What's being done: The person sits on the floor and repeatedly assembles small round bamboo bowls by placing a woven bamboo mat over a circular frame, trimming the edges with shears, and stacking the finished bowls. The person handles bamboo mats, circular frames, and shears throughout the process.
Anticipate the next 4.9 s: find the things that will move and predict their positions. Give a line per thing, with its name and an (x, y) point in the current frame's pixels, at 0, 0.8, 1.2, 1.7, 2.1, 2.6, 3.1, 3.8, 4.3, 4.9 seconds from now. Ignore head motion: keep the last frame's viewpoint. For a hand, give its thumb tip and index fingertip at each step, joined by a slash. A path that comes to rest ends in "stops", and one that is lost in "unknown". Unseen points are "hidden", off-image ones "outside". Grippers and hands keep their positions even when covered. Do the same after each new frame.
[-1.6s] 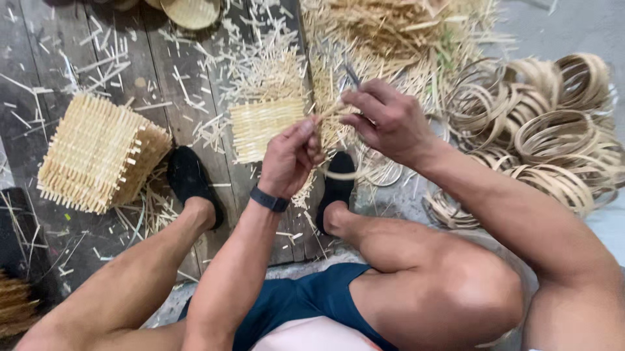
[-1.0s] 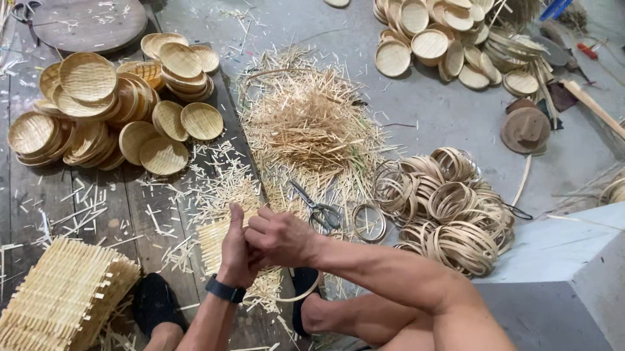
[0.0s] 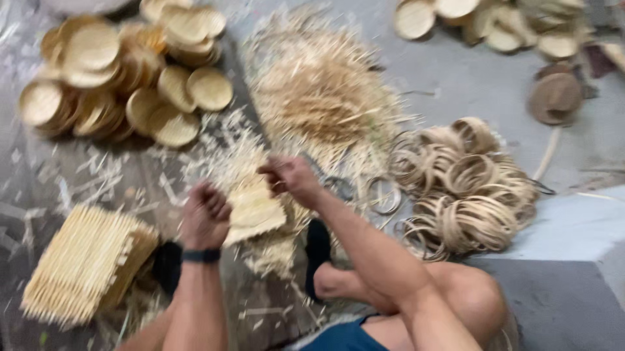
woven bamboo mat: (254, 210) (254, 210) (254, 210) (254, 210) (254, 210) (254, 210) (254, 210) (252, 193) (248, 199) (253, 187)
bamboo ring frame: (249, 190) (254, 198) (244, 191) (247, 205) (247, 204) (246, 204) (246, 205) (258, 205) (255, 208) (258, 199)
left hand: (202, 183)/(205, 195) (219, 181)/(218, 198) (214, 198)/(216, 201) (224, 214)/(217, 211) (222, 214)/(216, 211) (223, 215)/(218, 214) (224, 211)/(217, 212) (247, 182)/(245, 184) (246, 185)/(245, 191) (249, 198)/(243, 194)
right hand: (270, 160)/(265, 170) (266, 159)/(277, 173) (268, 186)/(270, 183) (269, 195)/(270, 192) (269, 193)/(269, 190) (269, 195)/(269, 193) (269, 197)/(270, 194) (257, 230)/(260, 238) (265, 186)/(271, 192) (355, 141)/(359, 142)

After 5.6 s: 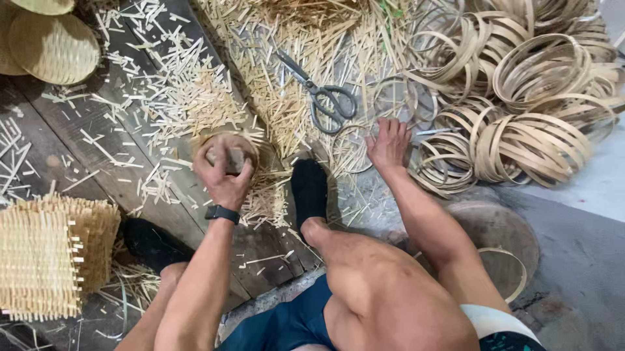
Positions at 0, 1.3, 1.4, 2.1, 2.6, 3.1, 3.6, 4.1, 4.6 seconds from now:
metal shears: (317, 92) (310, 118) (307, 131) (281, 126) (287, 128) (295, 120) (285, 126) stops
woven bamboo mat: (225, 132) (205, 134) (207, 130) (214, 132) (213, 136) hidden hidden hidden hidden
left hand: (247, 159)/(220, 133) (248, 163)/(211, 144) (250, 161)/(214, 143) (253, 168)/(238, 140) (246, 176)/(237, 146) (235, 179)/(238, 149) (248, 176)/(219, 147) (243, 170)/(208, 149) (233, 175)/(222, 144)
right hand: (367, 138)/(378, 120) (321, 145)/(327, 128) (311, 154)/(321, 137) (303, 134)/(309, 121) (306, 127)/(308, 116) (311, 124)/(318, 115) (304, 125)/(312, 116) (300, 129)/(307, 121) (296, 134)/(306, 119)

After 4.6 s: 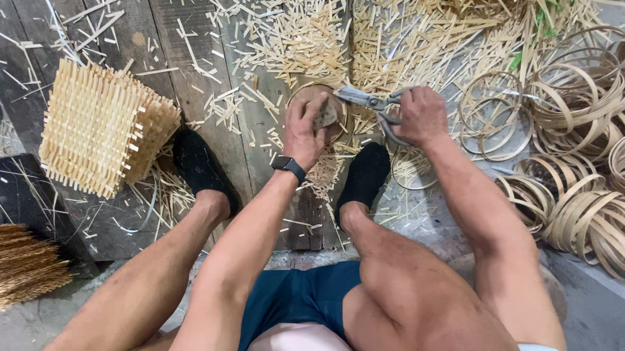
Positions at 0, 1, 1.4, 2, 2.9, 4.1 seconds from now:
metal shears: (376, 103) (424, 72) (423, 77) stops
round wooden mold with handle: (316, 113) (324, 116) (330, 129) (322, 127) (315, 143) (306, 113)
bamboo ring frame: (316, 112) (324, 115) (329, 124) (323, 126) (314, 122) hidden
left hand: (318, 130)/(326, 95) (315, 97)/(306, 83) (326, 97)/(323, 94) (304, 136)/(308, 135) (297, 117)/(300, 108) (239, 95)/(208, 70)
right hand: (390, 114)/(408, 102) (415, 103)/(436, 84) (347, 115)/(349, 115) (348, 130)/(347, 135) (322, 138)/(325, 138) (338, 115)/(335, 112)

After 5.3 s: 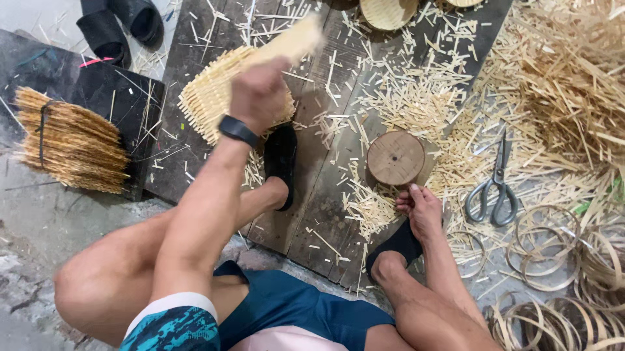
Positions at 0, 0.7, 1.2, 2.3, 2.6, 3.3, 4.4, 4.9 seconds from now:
woven bamboo mat: (288, 44) (337, 89) (325, 88) (357, 95) stops
woven bamboo mat: (217, 98) (217, 98) (217, 98) (315, 33) (421, 145) (395, 164) (393, 166) (403, 170)
left hand: (275, 80)/(286, 68) (330, 118)/(334, 113) (334, 131)/(333, 118) (310, 29)/(300, 25) (374, 124)/(373, 112) (364, 165)/(357, 158) (363, 168)/(355, 159) (358, 136)/(346, 121)
right hand: (414, 187)/(408, 190) (410, 190)/(403, 191) (408, 191)/(401, 191) (411, 193)/(404, 191) (451, 182)/(450, 170) (410, 181)/(417, 178) (471, 204)/(481, 203) (559, 249)/(560, 249)

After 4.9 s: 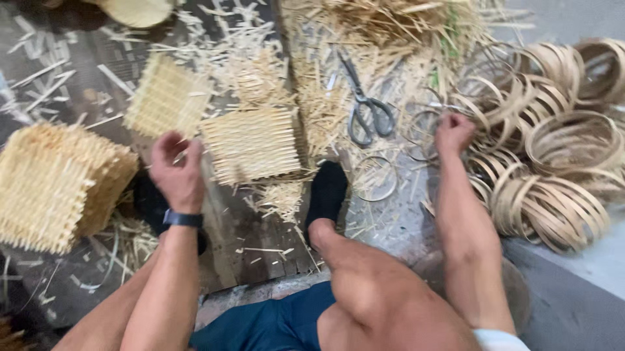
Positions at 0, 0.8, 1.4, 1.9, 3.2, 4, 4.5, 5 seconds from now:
bamboo ring frame: (435, 132) (357, 272) (294, 235) (249, 153) (255, 151) (261, 132) (264, 131) (266, 138)
left hand: (198, 140)/(177, 133) (353, 283)/(373, 275) (220, 150)/(263, 192) (169, 125)/(209, 123) (218, 123)/(227, 136) (231, 135)/(227, 128) (235, 135)/(228, 129) (244, 124)/(238, 123)
right hand: (441, 110)/(442, 110) (323, 228)/(310, 230) (261, 192)/(259, 194) (289, 121)/(279, 127) (283, 130)/(286, 137) (290, 126)/(291, 120) (293, 125)/(294, 119) (292, 132)/(296, 125)

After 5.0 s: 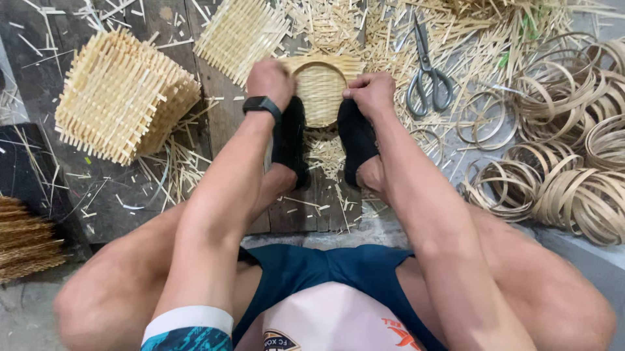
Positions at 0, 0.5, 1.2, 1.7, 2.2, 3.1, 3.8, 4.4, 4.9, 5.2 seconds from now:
metal shears: (426, 70) (426, 70) (426, 70) (426, 70) (423, 68) (385, 84) (378, 79) (393, 78) (384, 83) (379, 81)
round wooden mold with handle: hidden hidden hidden (336, 77) (328, 84) (344, 75) (349, 80) (347, 84) (341, 81) (339, 74)
woven bamboo mat: (319, 91) (333, 84) (330, 79) (354, 65) (360, 28) (373, 7) (381, 13) (382, 17) (376, 14) (374, 6)
bamboo ring frame: (318, 94) (328, 92) (326, 95) (336, 73) (327, 81) (343, 73) (348, 79) (346, 82) (340, 79) (338, 72)
left hand: (300, 75)/(293, 73) (323, 59)/(321, 55) (319, 60)/(319, 62) (319, 77)/(320, 64) (334, 111)/(323, 66) (356, 95)/(339, 57) (344, 97)/(347, 58) (361, 105)/(344, 69) (357, 102)/(338, 63) (353, 104)/(344, 62)
right hand: (347, 90)/(352, 83) (319, 120)/(317, 132) (345, 73)/(348, 82) (483, 43)/(498, 40) (416, 106)/(435, 89) (404, 97)/(411, 88) (400, 91)/(411, 81) (404, 94)/(420, 80) (400, 94)/(414, 81) (398, 88)/(410, 83)

